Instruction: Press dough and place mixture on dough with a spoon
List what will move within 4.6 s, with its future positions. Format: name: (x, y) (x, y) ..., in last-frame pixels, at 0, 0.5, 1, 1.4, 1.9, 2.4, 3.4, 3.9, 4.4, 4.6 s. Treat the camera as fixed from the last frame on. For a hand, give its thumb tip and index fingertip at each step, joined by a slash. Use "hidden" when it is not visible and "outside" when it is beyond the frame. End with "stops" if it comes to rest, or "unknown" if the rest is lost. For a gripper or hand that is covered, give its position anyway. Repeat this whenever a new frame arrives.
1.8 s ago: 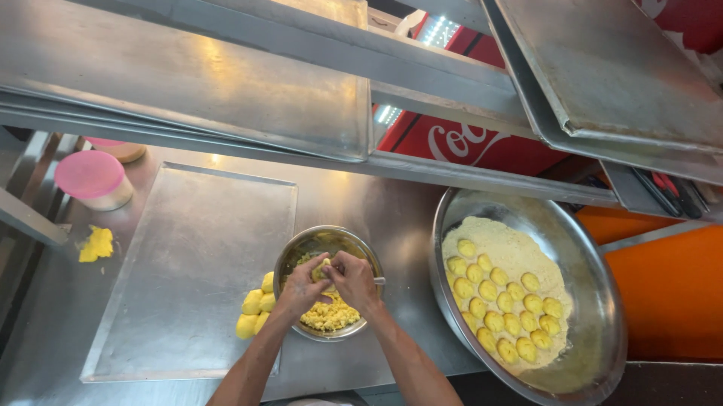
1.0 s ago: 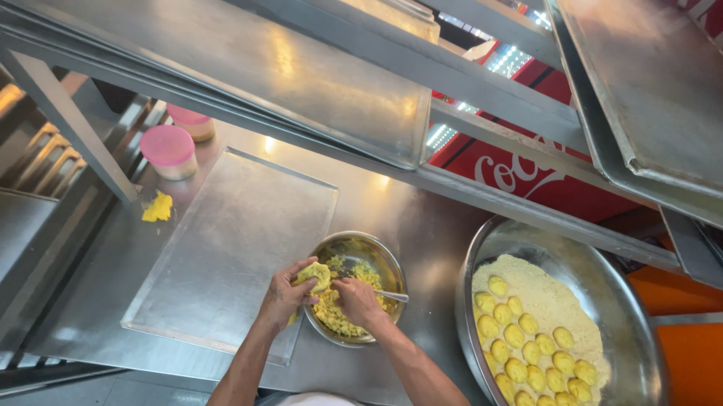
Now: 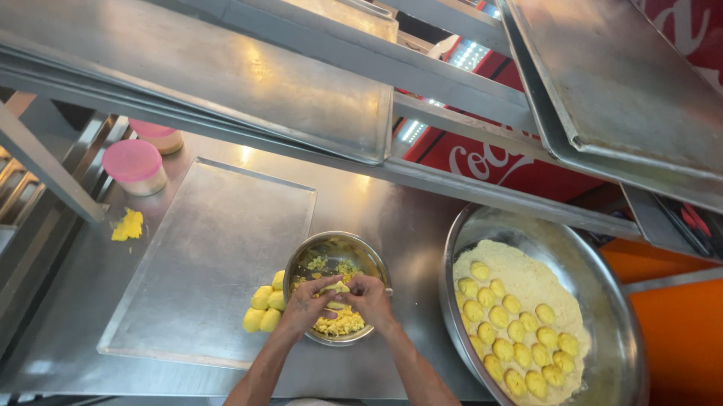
yellow dough piece: (337, 292) (339, 306) (334, 321) (319, 316) (314, 311) (335, 308) (399, 333) (439, 361) (429, 361) (438, 372)
left hand: (336, 291)/(343, 276) (345, 321)/(349, 290) (332, 317)/(325, 299) (317, 313)/(313, 296) (315, 307)/(318, 288) (337, 307)/(345, 294) (387, 347)/(396, 310) (426, 353)/(428, 353) (418, 370)/(417, 349) (403, 362)/(399, 352)
right hand: (335, 295)/(347, 297) (343, 308)/(351, 316) (350, 332)/(347, 324) (338, 329)/(335, 325) (334, 314)/(334, 306) (346, 315)/(343, 302) (398, 340)/(400, 326) (434, 357)/(431, 357) (422, 372)/(424, 369) (427, 369)/(433, 378)

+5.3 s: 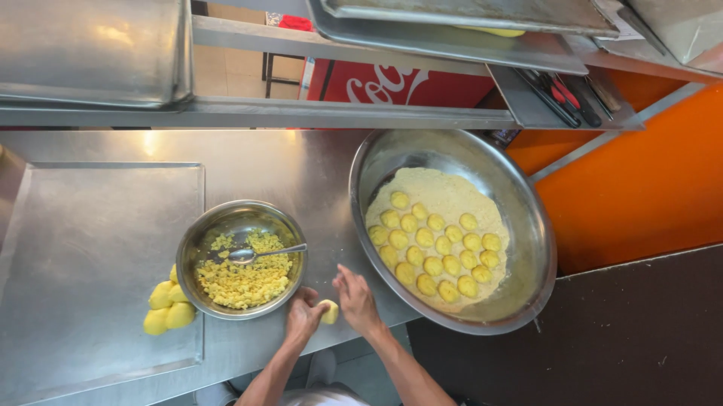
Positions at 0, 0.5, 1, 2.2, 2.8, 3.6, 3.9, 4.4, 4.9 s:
yellow dough piece: (329, 311) (323, 310) (353, 314) hidden (444, 213) stops
yellow dough piece: (175, 274) (175, 274) (175, 274) (175, 274) (175, 274) (138, 246) (219, 270) (238, 295) (262, 305)
left hand: (325, 300)/(316, 296) (273, 357)/(275, 353) (353, 327)/(353, 301) (182, 326)/(166, 321) (164, 286)/(161, 278) (141, 251)/(145, 238) (214, 268)/(220, 255) (239, 283)/(246, 282) (262, 312)/(256, 300)
right hand: (336, 279)/(339, 264) (323, 263)/(318, 259) (359, 313)/(364, 300) (457, 194)/(459, 183) (330, 287)/(331, 272) (316, 272)/(325, 261) (228, 285)/(237, 257) (240, 288)/(242, 291) (266, 306)/(257, 291)

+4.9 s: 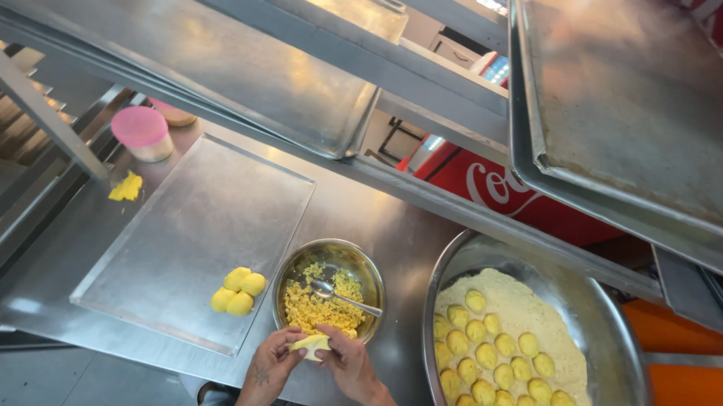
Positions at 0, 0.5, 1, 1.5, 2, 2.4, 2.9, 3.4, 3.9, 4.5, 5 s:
yellow dough piece: (311, 345) (268, 315) (270, 333) (273, 340) (259, 326) (273, 314) (291, 295) (320, 298) (298, 284) (312, 280) (309, 295)
metal spoon: (346, 299) (336, 293) (353, 326) (352, 294) (323, 313) (322, 318) (333, 316) (320, 331) (305, 308) (332, 273) (298, 288)
left hand: (307, 351)/(306, 335) (268, 323)/(270, 299) (271, 332)/(273, 306) (274, 340)/(283, 320) (257, 322)/(268, 318) (275, 317)/(275, 291) (292, 301)/(297, 284) (324, 304)/(327, 303) (293, 291)/(305, 272) (309, 288)/(320, 270) (304, 305)/(322, 295)
right hand: (316, 352)/(315, 332) (345, 303)/(352, 298) (379, 336)/(366, 326) (377, 312)/(369, 308) (348, 319)/(338, 316) (349, 322)/(337, 322) (363, 328)/(350, 322) (335, 351)/(337, 326) (343, 341)/(342, 316) (353, 299)/(350, 287) (310, 301)/(319, 304)

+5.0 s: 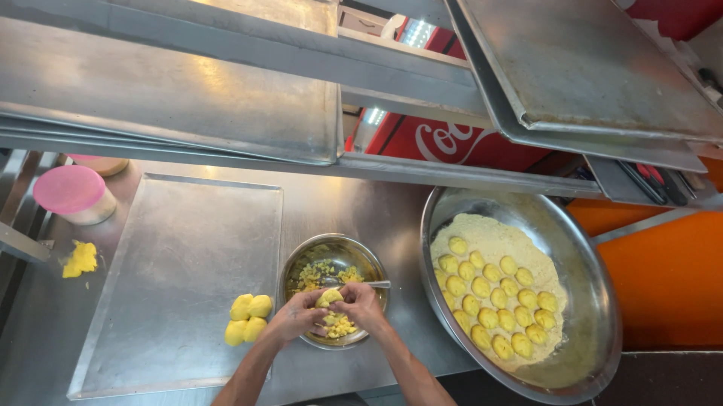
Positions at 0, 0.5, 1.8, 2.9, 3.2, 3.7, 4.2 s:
yellow dough piece: (330, 299) (334, 293) (320, 290) (326, 293) (330, 300) (346, 314) (375, 308)
left hand: (330, 310)/(342, 294) (323, 299)/(336, 276) (315, 292)/(317, 273) (324, 295)/(327, 277) (327, 301)/(332, 282) (338, 321)/(350, 298) (372, 315)/(374, 292)
right hand: (331, 304)/(341, 303) (334, 286)/(342, 293) (340, 307)/(339, 304) (333, 298)/(324, 290) (348, 295)/(348, 276) (346, 316)/(361, 326) (376, 314)/(382, 320)

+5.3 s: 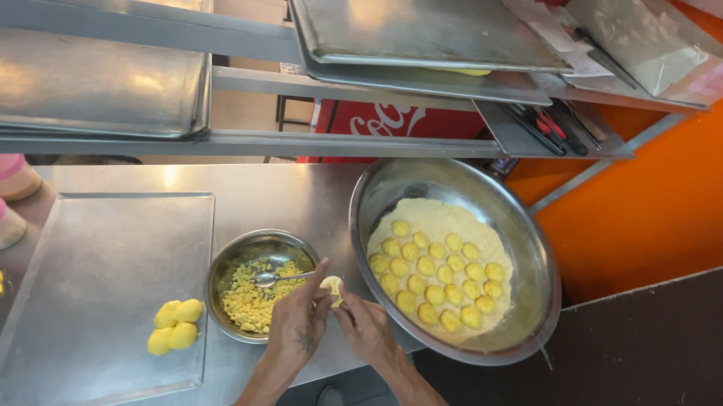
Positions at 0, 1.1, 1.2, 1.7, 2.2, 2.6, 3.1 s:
yellow dough piece: (332, 290) (342, 336) (344, 334) (337, 332) (342, 344) (419, 284) (455, 259)
left hand: (326, 296)/(328, 262) (342, 332)/(333, 326) (343, 328)/(332, 320) (296, 370)/(296, 364) (338, 352)/(342, 327) (418, 292)/(415, 268) (451, 268)/(444, 247)
right hand: (336, 308)/(339, 285) (359, 324)/(360, 305) (351, 304)/(354, 287) (342, 289)/(338, 282) (345, 344)/(353, 331) (431, 288)/(427, 270) (475, 256)/(469, 248)

